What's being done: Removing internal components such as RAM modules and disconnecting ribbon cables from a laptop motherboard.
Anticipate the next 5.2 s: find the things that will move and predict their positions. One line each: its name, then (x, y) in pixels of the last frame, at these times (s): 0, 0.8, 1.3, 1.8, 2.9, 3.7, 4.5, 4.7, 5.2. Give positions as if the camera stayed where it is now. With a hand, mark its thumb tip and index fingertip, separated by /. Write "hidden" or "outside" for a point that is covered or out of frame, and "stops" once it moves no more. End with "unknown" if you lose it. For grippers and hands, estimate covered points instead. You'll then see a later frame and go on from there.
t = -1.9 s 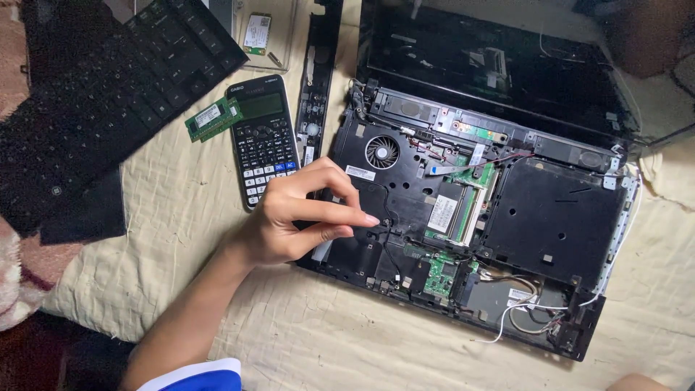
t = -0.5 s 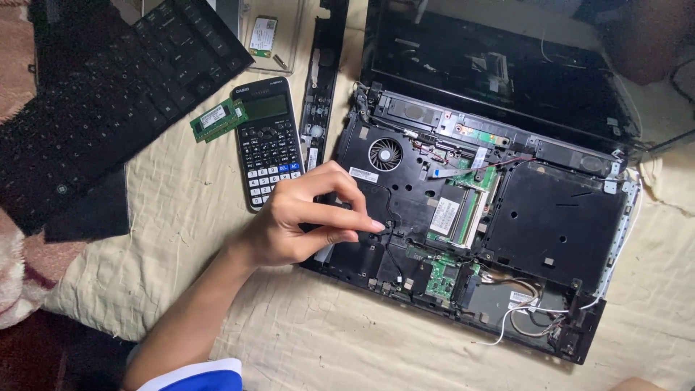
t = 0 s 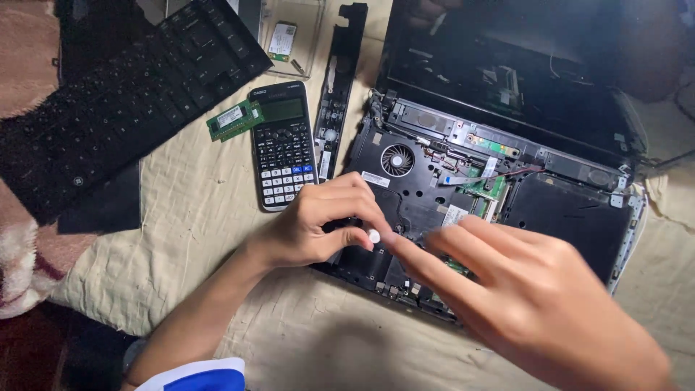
left hand: (375, 245)/(381, 232) (370, 233)/(371, 215) (368, 223)/(368, 209) (362, 225)/(374, 206) (356, 226)/(370, 207) stops
right hand: (441, 285)/(397, 231) (386, 226)/(376, 212) (362, 206)/(386, 217) (383, 228)/(370, 212) (356, 212)/(371, 202) (368, 215)/(367, 208) (355, 224)/(377, 215) (373, 240)/(358, 213) (369, 230)/(362, 209)

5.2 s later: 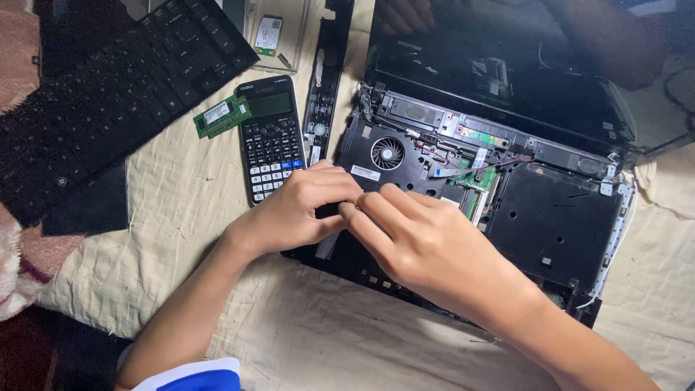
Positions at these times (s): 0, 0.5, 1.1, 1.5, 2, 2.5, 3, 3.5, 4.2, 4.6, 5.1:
left hand: (349, 222)/(360, 208) (349, 223)/(361, 210) (350, 224)/(362, 211) (361, 224)/(380, 190) (361, 223)/(380, 193) (361, 224)/(380, 193) (361, 224)/(380, 194) (362, 225)/(380, 196) (370, 226)/(379, 212) (378, 227)/(389, 213) (369, 206)/(404, 205)
right hand: (363, 228)/(355, 207) (362, 235)/(356, 205) (371, 230)/(366, 209) (455, 253)/(426, 226) (444, 252)/(430, 240) (439, 254)/(425, 237) (435, 258)/(423, 237) (416, 218)/(453, 236) (435, 253)/(437, 242) (412, 242)/(442, 246) (416, 239)/(418, 231)

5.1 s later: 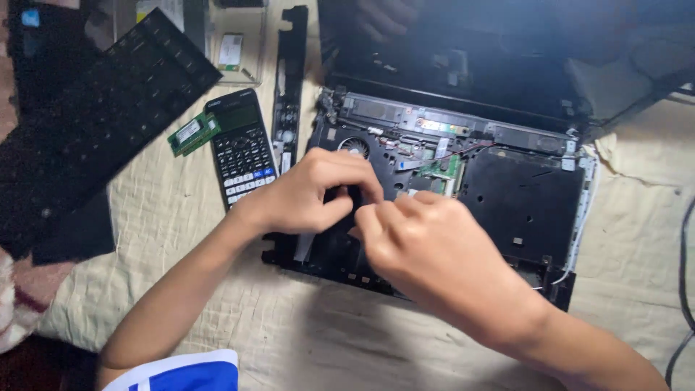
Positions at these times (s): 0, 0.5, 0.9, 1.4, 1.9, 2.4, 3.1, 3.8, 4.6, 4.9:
left hand: (341, 206)/(373, 202) (365, 245)/(371, 225) (356, 234)/(364, 226) (347, 234)/(364, 223) (351, 223)/(361, 217) (348, 234)/(366, 228) (346, 224)/(360, 217) (358, 219)/(358, 210) (342, 232)/(374, 211) (351, 219)/(360, 211)
right hand: (384, 233)/(385, 225) (374, 233)/(385, 243) (382, 245)/(385, 244) (383, 232)/(387, 232) (375, 217)/(386, 221) (385, 236)/(384, 234) (377, 222)/(377, 215) (381, 211)/(384, 210) (370, 234)/(371, 239) (375, 222)/(380, 219)

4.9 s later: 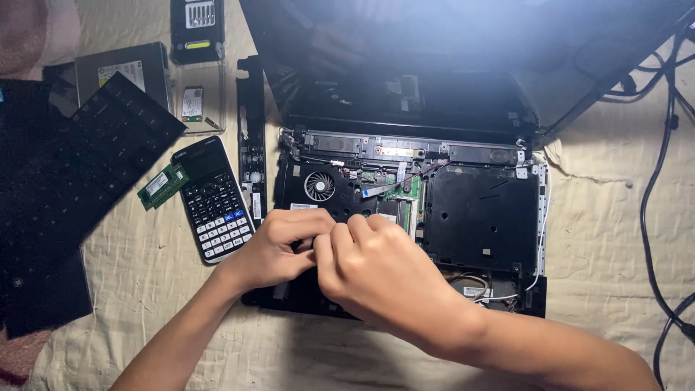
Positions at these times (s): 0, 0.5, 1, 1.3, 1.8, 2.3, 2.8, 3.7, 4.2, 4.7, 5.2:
left hand: (322, 254)/(329, 247) (316, 261)/(344, 241) (323, 256)/(347, 239) (325, 255)/(342, 241) (323, 254)/(342, 245) (325, 253)/(340, 242) (326, 261)/(341, 245) (348, 263)/(333, 251) (353, 268)/(325, 257) (343, 251)/(326, 255) (337, 249)/(338, 245)
right hand: (341, 256)/(345, 254) (348, 270)/(344, 262) (339, 271)/(340, 266) (340, 266)/(340, 264) (343, 268)/(340, 262) (344, 270)/(341, 261) (344, 270)/(339, 256) (345, 266)/(338, 246) (346, 260)/(341, 244) (345, 258)/(341, 242) (374, 256)/(363, 241)

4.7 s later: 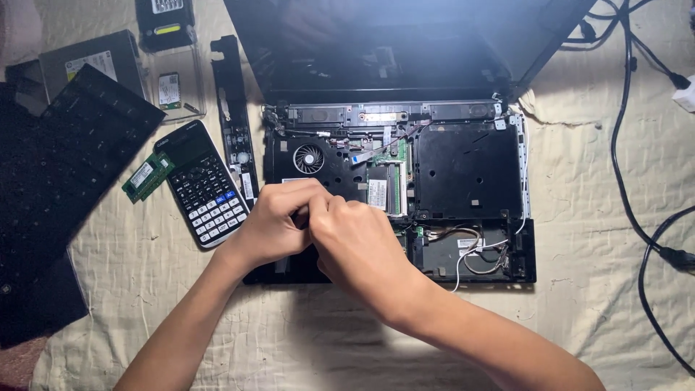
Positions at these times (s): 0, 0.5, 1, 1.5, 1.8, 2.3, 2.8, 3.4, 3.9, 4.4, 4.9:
white precision screwdriver: hidden hidden hidden hidden (399, 108) (388, 112) (381, 120) (384, 114) (391, 108) (390, 113) (390, 116)
left hand: (334, 219)/(317, 223) (327, 218)/(328, 213) (331, 219)/(332, 211) (369, 166)/(372, 151) (387, 174)/(380, 124) (380, 173)/(379, 128) (378, 172)/(379, 129) (378, 172)/(376, 124) (377, 174)/(376, 125) (377, 174)/(384, 133) (377, 173)/(387, 137)
right hand: (336, 227)/(330, 212) (364, 217)/(352, 204) (418, 92)/(419, 82) (406, 103)/(412, 99) (403, 113)/(414, 108) (399, 117)/(405, 108) (402, 121)/(400, 107) (404, 118)/(397, 100) (402, 112)/(406, 96) (405, 126)/(399, 105) (404, 123)/(405, 111)

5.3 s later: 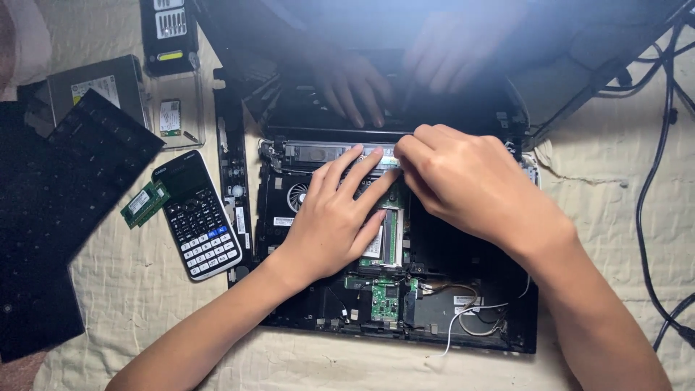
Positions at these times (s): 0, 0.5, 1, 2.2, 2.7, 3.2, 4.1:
white precision screwdriver: (395, 157) (391, 158) (388, 158) (385, 159) hidden hidden outside
left hand: (382, 213)/(392, 169) (381, 213)/(389, 171) (382, 211)/(390, 175) (383, 207)/(387, 164) (382, 207)/(390, 163) (375, 196)/(381, 154) (375, 194)/(388, 163)
right hand: (414, 167)/(418, 158) (402, 167)/(377, 133) (401, 167)/(405, 154) (404, 170)/(395, 150) (410, 166)/(397, 147) (408, 164)/(396, 148) (672, 87)/(685, 54)

